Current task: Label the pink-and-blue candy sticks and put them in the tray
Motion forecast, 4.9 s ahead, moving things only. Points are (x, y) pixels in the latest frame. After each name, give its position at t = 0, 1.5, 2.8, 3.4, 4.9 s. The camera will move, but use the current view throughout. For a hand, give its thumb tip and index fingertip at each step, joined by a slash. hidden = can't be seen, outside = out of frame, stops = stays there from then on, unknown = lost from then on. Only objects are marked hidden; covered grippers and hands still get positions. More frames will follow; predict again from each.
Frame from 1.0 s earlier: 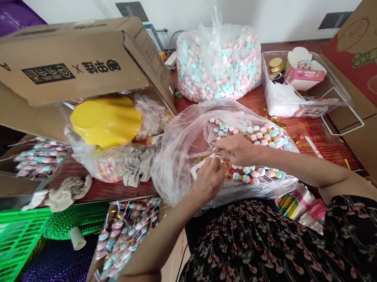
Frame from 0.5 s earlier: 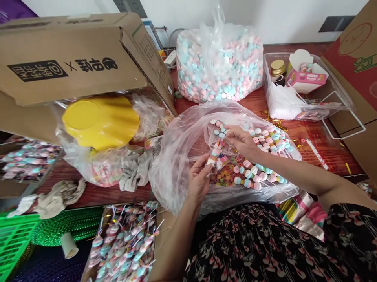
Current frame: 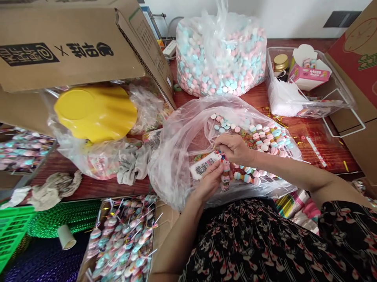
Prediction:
pink-and-blue candy stick: (225, 174) (218, 168) (216, 171) (218, 200) (208, 171)
left hand: (225, 165)/(230, 165) (222, 166)/(222, 170) (216, 164)/(219, 166) (233, 194)/(231, 200) (217, 175)/(216, 162)
right hand: (219, 146)/(218, 152) (218, 157)/(220, 161) (220, 164)/(220, 169) (235, 188)/(234, 190) (214, 171)/(216, 175)

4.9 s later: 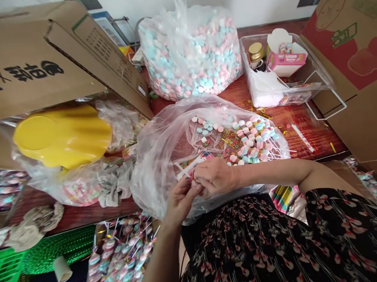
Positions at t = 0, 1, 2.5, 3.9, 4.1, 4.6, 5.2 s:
pink-and-blue candy stick: hidden (263, 144) (221, 160) (220, 169) (222, 167) (217, 173) (215, 173)
clear printed candy wrapper: hidden (199, 160) (196, 164) (206, 174) (209, 174) hidden hidden
left hand: (201, 184)/(201, 169) (202, 169)/(204, 170) (198, 168)/(197, 170) (220, 178)/(211, 177) (221, 176)/(213, 177) (224, 177)/(221, 175) (222, 174)/(219, 175)
right hand: (198, 180)/(201, 183) (281, 149)/(277, 150) (238, 157)/(236, 159) (230, 170)/(229, 169) (230, 164)/(232, 165) (223, 173)/(222, 173) (220, 172)/(220, 171)

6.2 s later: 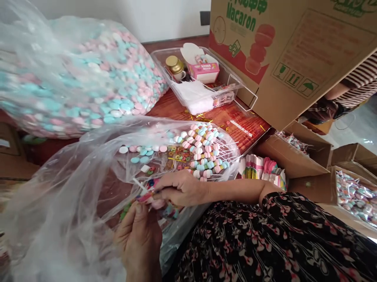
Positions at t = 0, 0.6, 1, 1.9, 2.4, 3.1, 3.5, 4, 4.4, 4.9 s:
pink-and-blue candy stick: (157, 201) (159, 244) (158, 237) (155, 226) (158, 228) (162, 225) (160, 215) (158, 211) (159, 259) (163, 254)
clear printed candy wrapper: (147, 199) (161, 248) (159, 241) (157, 230) (160, 233) (163, 231) (161, 240) (158, 253) (156, 267) (158, 262)
gold twist tie: hidden hidden hidden hidden (155, 168) (156, 189) (157, 203) (159, 197) (166, 216) (184, 223)
left hand: (148, 204)/(153, 203) (156, 220)/(164, 220) (175, 213)/(180, 218) (154, 205)/(158, 208) (156, 206)/(161, 208) (159, 204)/(165, 206) (160, 206)/(165, 218) (159, 201)/(164, 215) (172, 232)/(179, 238) (183, 232)/(189, 238)
right hand: (151, 200)/(150, 202) (157, 220)/(134, 234) (178, 207)/(183, 205) (163, 168)/(165, 171) (156, 168)/(156, 170) (164, 197)/(152, 210) (169, 199)/(141, 204) (163, 204)/(166, 202) (179, 222)/(181, 220) (176, 204)/(162, 214)

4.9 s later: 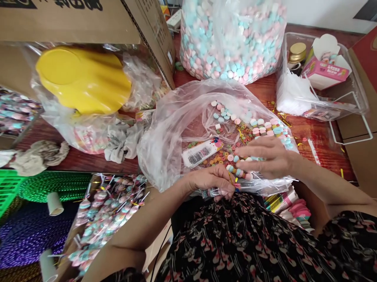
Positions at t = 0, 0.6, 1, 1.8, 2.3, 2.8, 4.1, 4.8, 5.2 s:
pink-and-blue candy stick: hidden hidden hidden (199, 122) (193, 160) (212, 159) (171, 184) hidden hidden
left hand: (235, 192)/(233, 199) (232, 198)/(226, 200) (222, 147)/(220, 137) (215, 120)/(215, 119) (197, 147)/(222, 153) (208, 168)/(215, 166) (166, 188)/(166, 189) (204, 153)/(205, 155) (204, 153)/(206, 153)
right hand: (250, 171)/(237, 168) (234, 191)/(238, 189) (227, 144)/(227, 147) (220, 129)/(216, 131) (220, 146)/(212, 148) (222, 162)/(224, 168) (195, 166)/(190, 161) (269, 163)/(269, 167) (268, 167)/(265, 166)

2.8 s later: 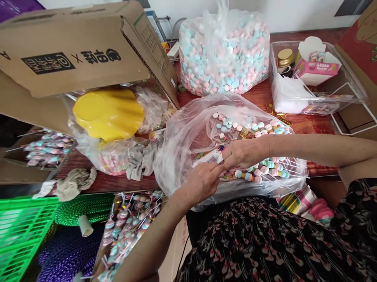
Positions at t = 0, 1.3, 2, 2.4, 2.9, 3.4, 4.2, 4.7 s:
pink-and-blue candy stick: (220, 166) (186, 194) hidden hidden hidden hidden hidden hidden
pink-and-blue candy stick: hidden hidden (264, 158) (260, 157) (247, 157) (237, 157) (234, 161) (234, 160)
clear printed candy wrapper: hidden hidden (215, 153) (213, 154) (215, 156) (215, 158) (216, 164) (220, 164)
left hand: (218, 175)/(224, 173) (182, 198)/(182, 199) (212, 162)/(213, 164) (213, 161)/(215, 161) (211, 159)/(212, 163) (212, 162)/(214, 161) (222, 168)/(221, 162) (233, 169)/(223, 169)
right hand: (230, 167)/(233, 173) (206, 174)/(201, 170) (275, 163)/(276, 167) (275, 167)/(272, 167) (265, 162)/(262, 163) (255, 157)/(252, 159) (248, 157)/(244, 159) (246, 156)/(247, 159)

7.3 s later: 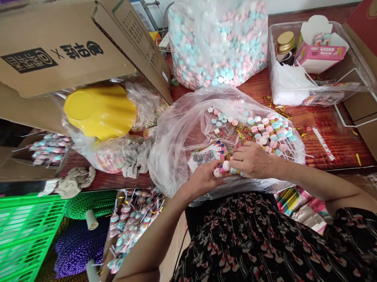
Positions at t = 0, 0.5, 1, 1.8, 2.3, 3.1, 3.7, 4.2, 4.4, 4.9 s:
pink-and-blue candy stick: (223, 169) (221, 174) (223, 175) (221, 173) (221, 176) (223, 179) (223, 180) (220, 175) (220, 174) (224, 179)
clear printed candy wrapper: (218, 172) (218, 177) (220, 177) (218, 176) (219, 177) (220, 180) (221, 181) (216, 176) (216, 175) (219, 181)
left hand: (227, 182)/(225, 170) (232, 192)/(224, 184) (236, 186)/(228, 181) (231, 182)/(225, 176) (232, 189)/(223, 185) (231, 184)/(223, 182) (234, 185)/(223, 185) (227, 179)/(220, 176) (225, 176)/(216, 178) (233, 188)/(229, 174)
right hand: (231, 166)/(233, 166) (230, 170)/(234, 170) (232, 175)/(234, 174) (233, 167)/(235, 168) (234, 168)/(234, 169) (241, 185)/(241, 186) (240, 185)/(238, 185) (244, 175)/(242, 178) stops

